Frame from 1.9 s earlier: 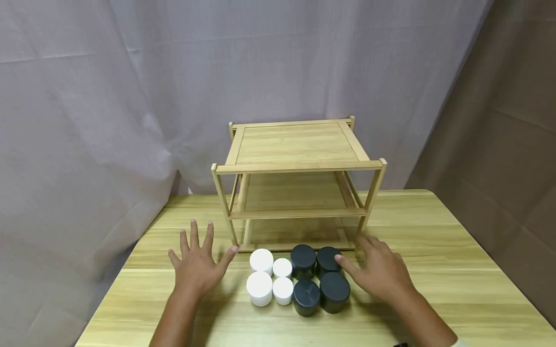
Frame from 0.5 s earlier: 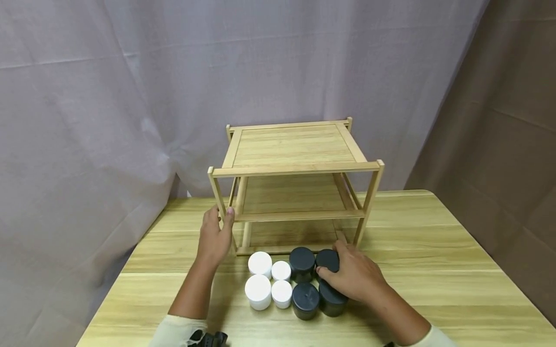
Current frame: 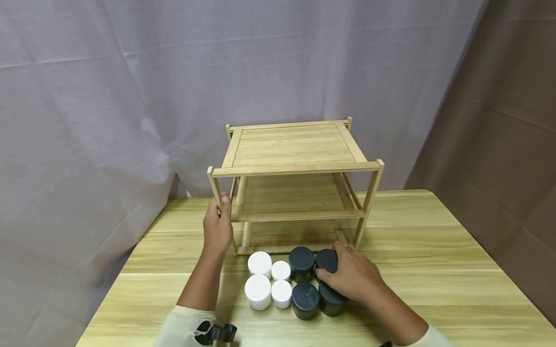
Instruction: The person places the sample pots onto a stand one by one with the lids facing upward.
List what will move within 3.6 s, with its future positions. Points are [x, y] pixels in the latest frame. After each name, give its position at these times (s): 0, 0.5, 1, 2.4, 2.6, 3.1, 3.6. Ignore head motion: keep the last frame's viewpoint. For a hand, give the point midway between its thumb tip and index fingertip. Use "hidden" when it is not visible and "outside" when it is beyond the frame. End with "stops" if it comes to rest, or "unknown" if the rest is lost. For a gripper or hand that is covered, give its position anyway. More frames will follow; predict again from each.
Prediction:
black lidded sample pot: [327, 262] [327, 262] [328, 262] [335, 255] [335, 254] [345, 248] [351, 236]
right hand: [334, 257] [335, 260] [336, 259] [342, 251] [342, 248] [351, 243] [357, 230]

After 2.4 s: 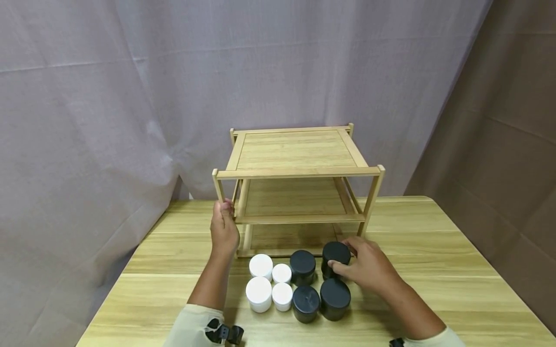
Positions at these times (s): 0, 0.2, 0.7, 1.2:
black lidded sample pot: [335, 258] [335, 257] [346, 251] [351, 239]
right hand: [343, 254] [343, 252] [351, 246] [358, 233]

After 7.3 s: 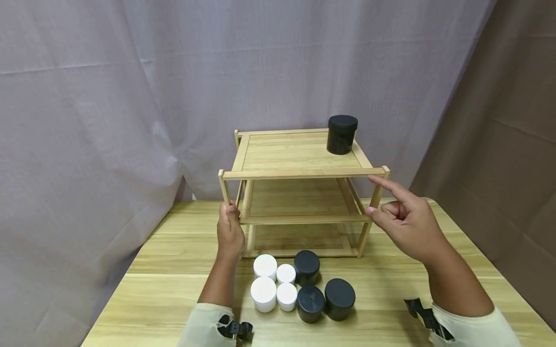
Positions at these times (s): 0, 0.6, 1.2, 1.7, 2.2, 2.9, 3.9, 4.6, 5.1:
black lidded sample pot: [339, 299] [339, 299] [339, 299] [339, 299] [339, 299] [339, 299] [340, 297] [344, 288] [342, 281]
right hand: [375, 195] [357, 233] [350, 260] [351, 283] [347, 281] [346, 288] [345, 294] [350, 284] [349, 278]

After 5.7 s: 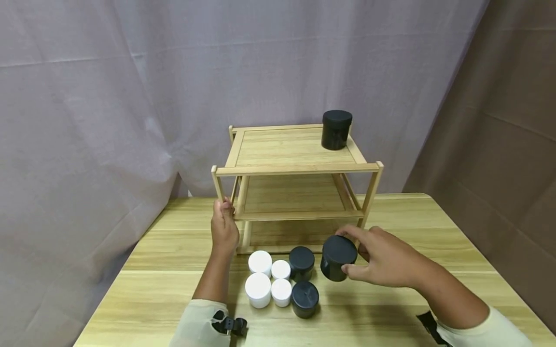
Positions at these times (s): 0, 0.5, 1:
black lidded sample pot: [338, 257] [342, 239] [338, 214]
right hand: [346, 254] [349, 232] [348, 207]

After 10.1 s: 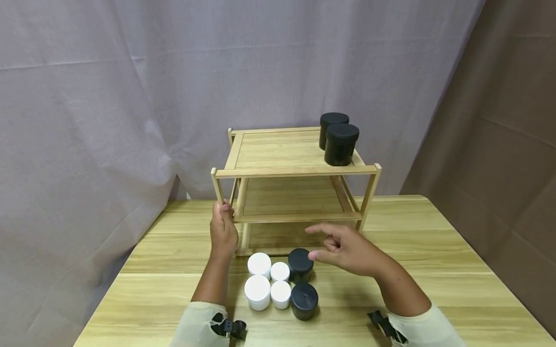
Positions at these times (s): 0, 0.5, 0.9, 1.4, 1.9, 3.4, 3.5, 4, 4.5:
right hand: [315, 243] [313, 248] [314, 252] [312, 258] [309, 257] [310, 259] [310, 259] [313, 258] [314, 255]

